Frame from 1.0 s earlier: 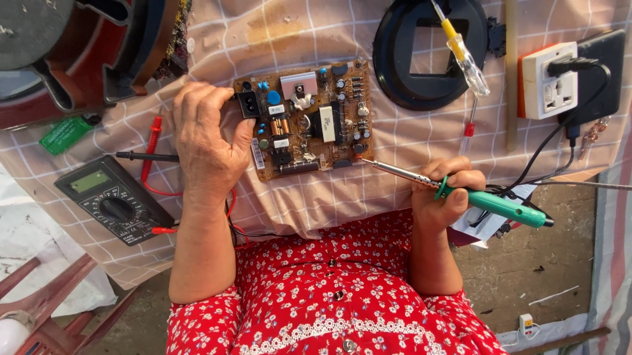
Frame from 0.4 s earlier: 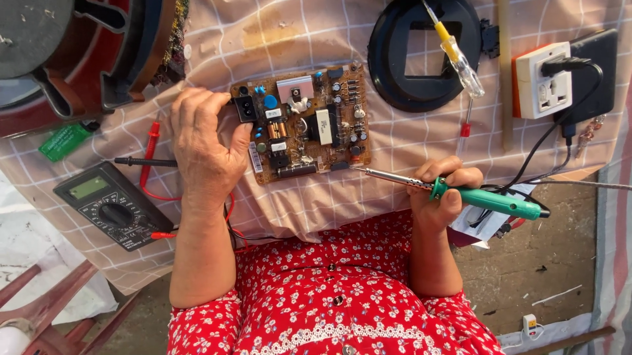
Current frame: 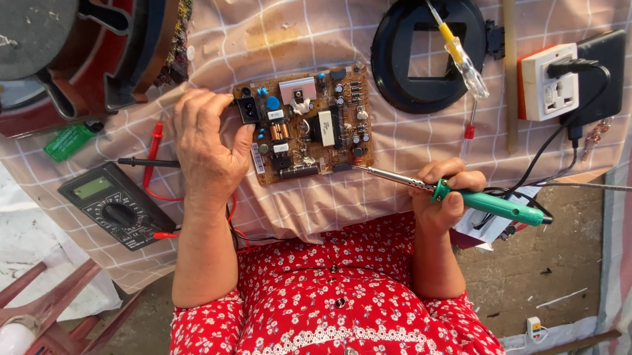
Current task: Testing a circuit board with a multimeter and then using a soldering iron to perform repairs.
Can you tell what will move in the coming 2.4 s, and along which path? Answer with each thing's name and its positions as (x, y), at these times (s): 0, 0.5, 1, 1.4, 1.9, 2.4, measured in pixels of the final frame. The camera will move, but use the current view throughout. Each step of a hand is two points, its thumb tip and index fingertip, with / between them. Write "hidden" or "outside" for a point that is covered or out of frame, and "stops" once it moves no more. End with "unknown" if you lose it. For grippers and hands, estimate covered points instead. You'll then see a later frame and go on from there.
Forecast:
green-handled soldering iron: (453, 193) (453, 194) (412, 208) (415, 203) (405, 208) (405, 209)
right hand: (458, 201)/(453, 190) (461, 202)/(455, 189) (412, 224)/(412, 208) (417, 218)/(416, 201) (400, 220)/(402, 207) (401, 219)/(401, 208)

